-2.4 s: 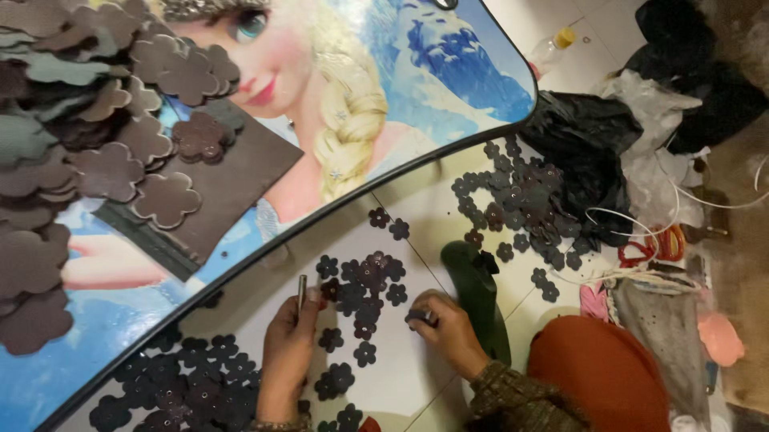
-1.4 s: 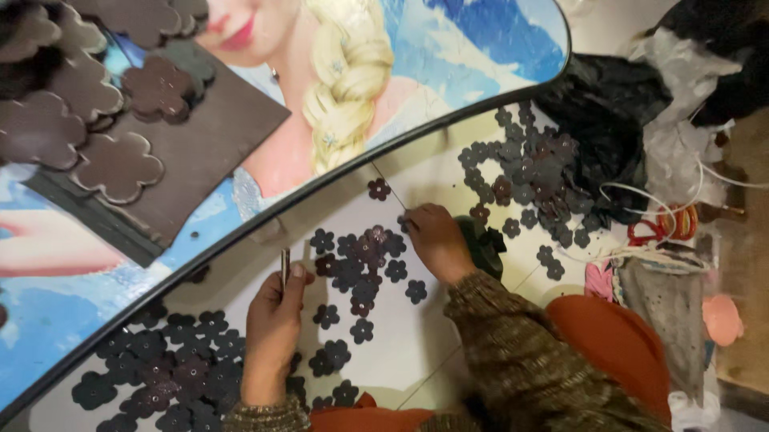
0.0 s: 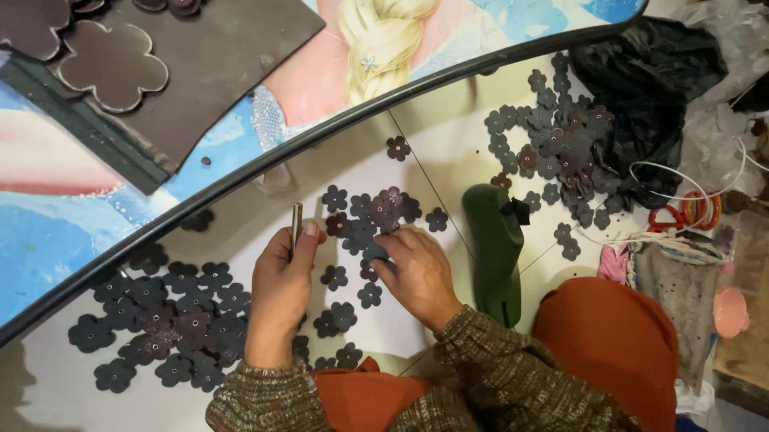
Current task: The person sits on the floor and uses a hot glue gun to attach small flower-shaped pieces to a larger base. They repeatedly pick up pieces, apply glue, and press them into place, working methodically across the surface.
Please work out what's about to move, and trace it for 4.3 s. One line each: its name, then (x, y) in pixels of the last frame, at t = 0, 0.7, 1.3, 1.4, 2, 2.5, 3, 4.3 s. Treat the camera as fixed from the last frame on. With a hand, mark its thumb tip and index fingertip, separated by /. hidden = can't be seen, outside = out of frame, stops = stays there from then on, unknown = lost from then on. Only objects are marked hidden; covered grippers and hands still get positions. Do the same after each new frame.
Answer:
thin metal punch rod: (297, 226) (264, 222) (254, 220) (253, 220) (252, 220) (249, 220) (247, 219) (259, 221)
small dark leather flower: hidden (376, 248) (404, 252) (396, 252) stops
small dark leather flower: (370, 294) (370, 294) (370, 294) (370, 294) (354, 296) hidden hidden hidden
overlapping dark leather flowers: (335, 319) (335, 319) (335, 319) (335, 319) (335, 319) (297, 336) hidden hidden
left hand: (311, 226)/(324, 242) (283, 223)/(301, 231) (274, 219)/(294, 226) (272, 220)/(292, 228) (272, 221)/(293, 228) (269, 222)/(289, 229) (269, 223)/(288, 229) (278, 223)/(295, 230)
right hand: (376, 264)/(381, 243) (376, 261)/(378, 242) (402, 293)/(404, 273) (402, 296)/(403, 286) (345, 323)/(338, 305) (320, 363)/(307, 318) (352, 286)/(347, 275) (386, 287)/(385, 282)

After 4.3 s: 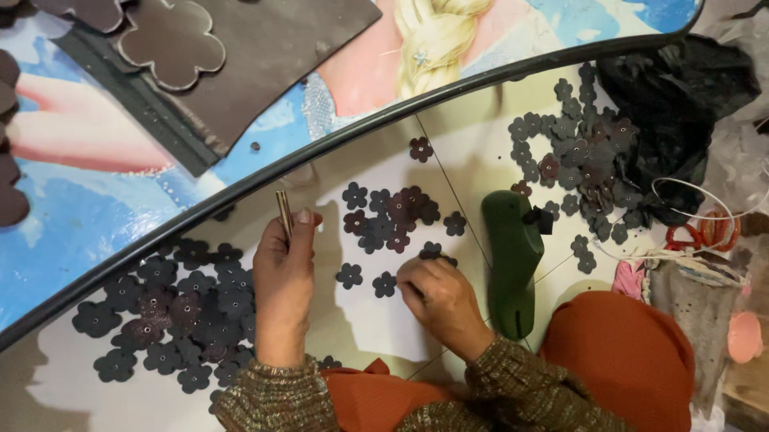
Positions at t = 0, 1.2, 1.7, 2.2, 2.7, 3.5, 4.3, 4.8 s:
thin metal punch rod: (285, 214) (287, 213) (288, 214) (290, 214) (289, 213) (294, 209) (318, 206) (323, 254)
small dark leather flower: (348, 276) (347, 275) (366, 274) stops
small dark leather flower: (384, 284) (392, 271) stops
small dark leather flower: hidden hidden hidden (404, 240) (437, 264) (429, 253) stops
left hand: (304, 216)/(319, 225) (305, 215)/(321, 222) (310, 216)/(325, 224) (309, 217)/(324, 224) (310, 218)/(325, 226) (307, 220)/(322, 217) (332, 221)/(337, 210) (344, 264)/(338, 248)
right hand: (404, 287)/(404, 282) (359, 288)/(353, 274) (412, 246)/(412, 237) (399, 245)/(402, 233) (421, 265)/(424, 258) (441, 242)/(434, 233) (447, 270)/(447, 263) (496, 274)/(532, 251)

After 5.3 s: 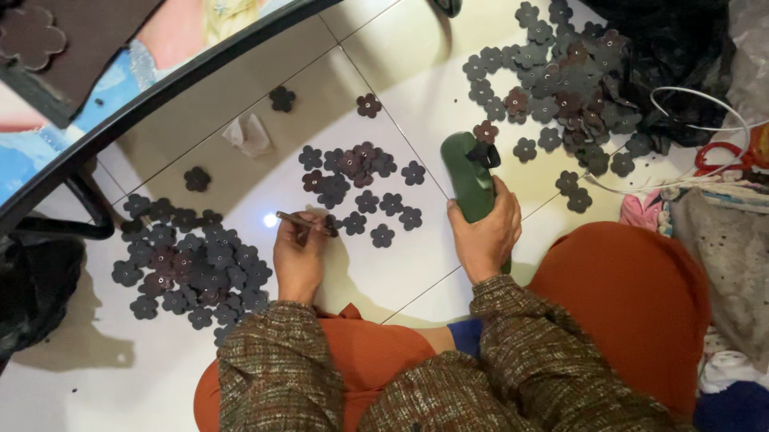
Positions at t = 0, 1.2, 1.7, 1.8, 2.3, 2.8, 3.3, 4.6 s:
thin metal punch rod: (303, 223) (304, 220) (321, 225) (321, 226) (313, 222) (313, 224) (323, 228) (282, 214)
green plastic shoe last: (473, 194) (476, 197) (476, 197) (476, 197) (476, 197) (476, 197) (475, 197) (436, 224)
left hand: (320, 224)/(314, 218) (322, 222)/(317, 214) (332, 230)/(332, 224) (332, 230)/(332, 222) (329, 226)/(327, 221) (329, 227)/(327, 223) (335, 232)/(335, 225) (303, 211)/(304, 211)
right hand: (450, 206)/(497, 179) (454, 207)/(497, 180) (454, 208)/(497, 181) (454, 208)/(498, 180) (454, 208)/(497, 181) (454, 209)/(497, 181) (453, 216)/(497, 185) (422, 246)/(443, 207)

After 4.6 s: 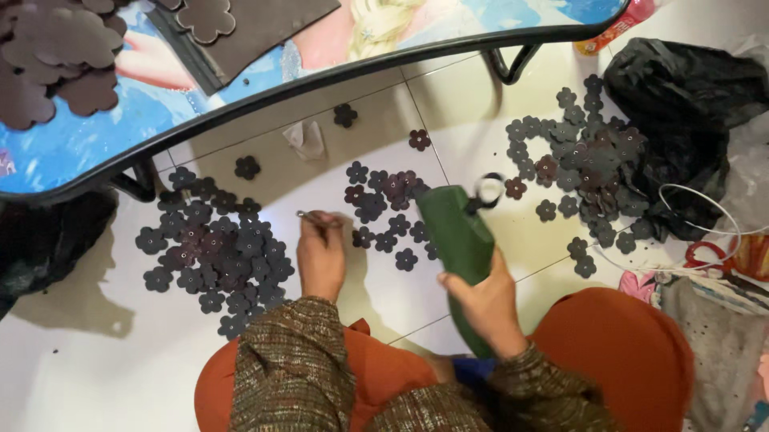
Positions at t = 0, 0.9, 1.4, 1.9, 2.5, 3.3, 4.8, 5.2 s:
thin metal punch rod: (316, 218) (305, 216) (361, 227) (356, 229) (366, 233) hidden (368, 219) (371, 220)
green plastic shoe last: (463, 258) (484, 243) (479, 243) (476, 242) (473, 242) (417, 267) (481, 241) (481, 242)
small dark leather flower: (363, 238) (302, 226) (339, 200) stops
small dark leather flower: (386, 241) (386, 241) (386, 241) (386, 241) (385, 239) hidden (293, 237) (293, 237)
left hand: (336, 221)/(336, 221) (326, 216)/(319, 218) (373, 234)/(371, 228) (368, 233)/(368, 227) (376, 240)/(376, 234) (378, 245)/(386, 234) (381, 225)/(380, 217) (381, 226)/(383, 217)
right hand: (444, 276)/(468, 245) (460, 250)/(505, 223) (457, 251)/(501, 221) (454, 251)/(500, 221) (452, 252)/(499, 221) (420, 311)/(449, 249) (458, 244)/(511, 224) (458, 245)/(511, 223)

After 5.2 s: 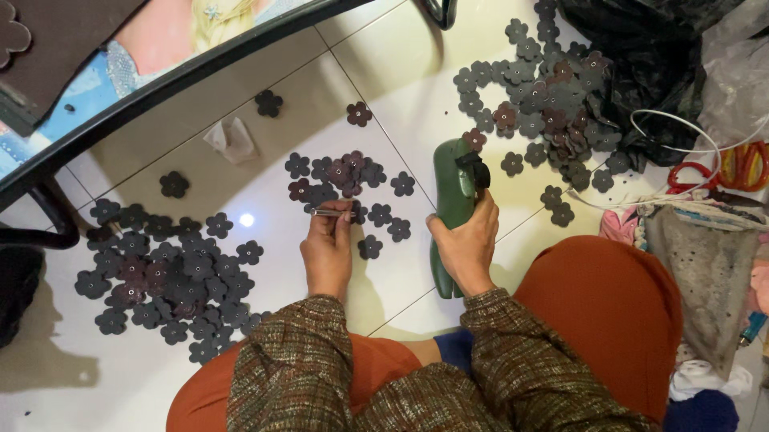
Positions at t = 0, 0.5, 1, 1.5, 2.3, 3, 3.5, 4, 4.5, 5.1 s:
thin metal punch rod: (332, 212) (329, 211) (355, 216) (338, 208) (311, 197) (343, 217) (294, 219) (312, 217) (312, 217) (325, 223)
green plastic shoe last: (455, 211) (455, 211) (438, 219) (407, 246) (461, 214) (446, 210) stops
small dark leather flower: (357, 212) (357, 212) (358, 213) (354, 213) (347, 212) (257, 237) stops
small dark leather flower: (370, 246) (370, 246) (370, 246) (370, 246) (370, 246) (366, 243) (341, 225) stops
left hand: (345, 217)/(345, 206) (345, 215)/(344, 205) (356, 222)/(358, 205) (358, 220)/(359, 200) (344, 209)/(326, 219) (381, 242)/(340, 233) (310, 214)/(305, 205) (331, 219)/(325, 212) (329, 217)/(324, 211) (337, 225)/(335, 218)
right hand: (431, 219)/(483, 185) (430, 221)/(482, 186) (426, 247)/(463, 198) (410, 293)/(441, 225) (441, 213)/(476, 179) (425, 219)/(470, 179) stops

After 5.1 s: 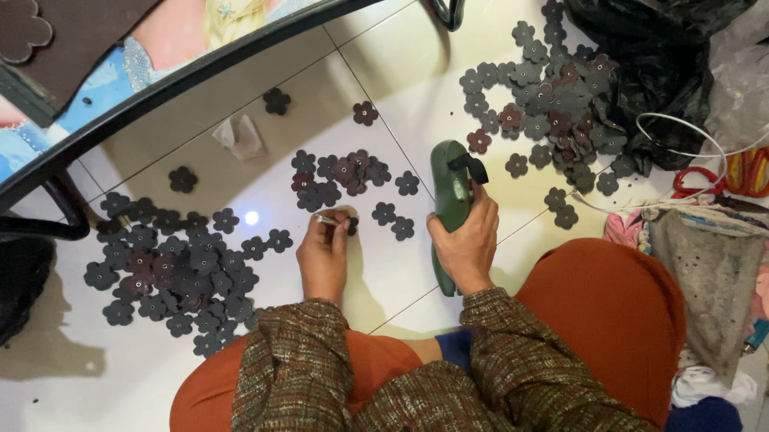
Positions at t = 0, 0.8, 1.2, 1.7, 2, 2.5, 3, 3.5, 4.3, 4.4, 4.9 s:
thin metal punch rod: (332, 222) hidden hidden (272, 232) (357, 210) (355, 214) (355, 213) (357, 213) (392, 215) hidden hidden
green plastic shoe last: (452, 211) (389, 259) (380, 249) (463, 203) (456, 204) (454, 204) (454, 203) (453, 203) (517, 258) (445, 254) (431, 248)
small dark leather flower: (348, 224) hidden hidden hidden (269, 247) stops
left hand: (344, 224)/(342, 217) (351, 230)/(351, 216) (350, 229)/(350, 217) (292, 226)/(291, 218) (378, 209)/(376, 204) (372, 213)/(371, 207) (374, 213)/(371, 207) (375, 212)/(372, 206) (391, 217)/(393, 208) (388, 220)/(391, 203) (384, 220)/(384, 211)
right hand: (432, 220)/(478, 182) (387, 297)/(405, 228) (385, 291)/(401, 223) (443, 208)/(487, 184) (436, 210)/(485, 178) (434, 211)/(485, 178) (435, 211)/(482, 179) (435, 211)/(484, 179) (461, 313)/(497, 228) (434, 296)/(460, 224) (426, 277)/(452, 220)

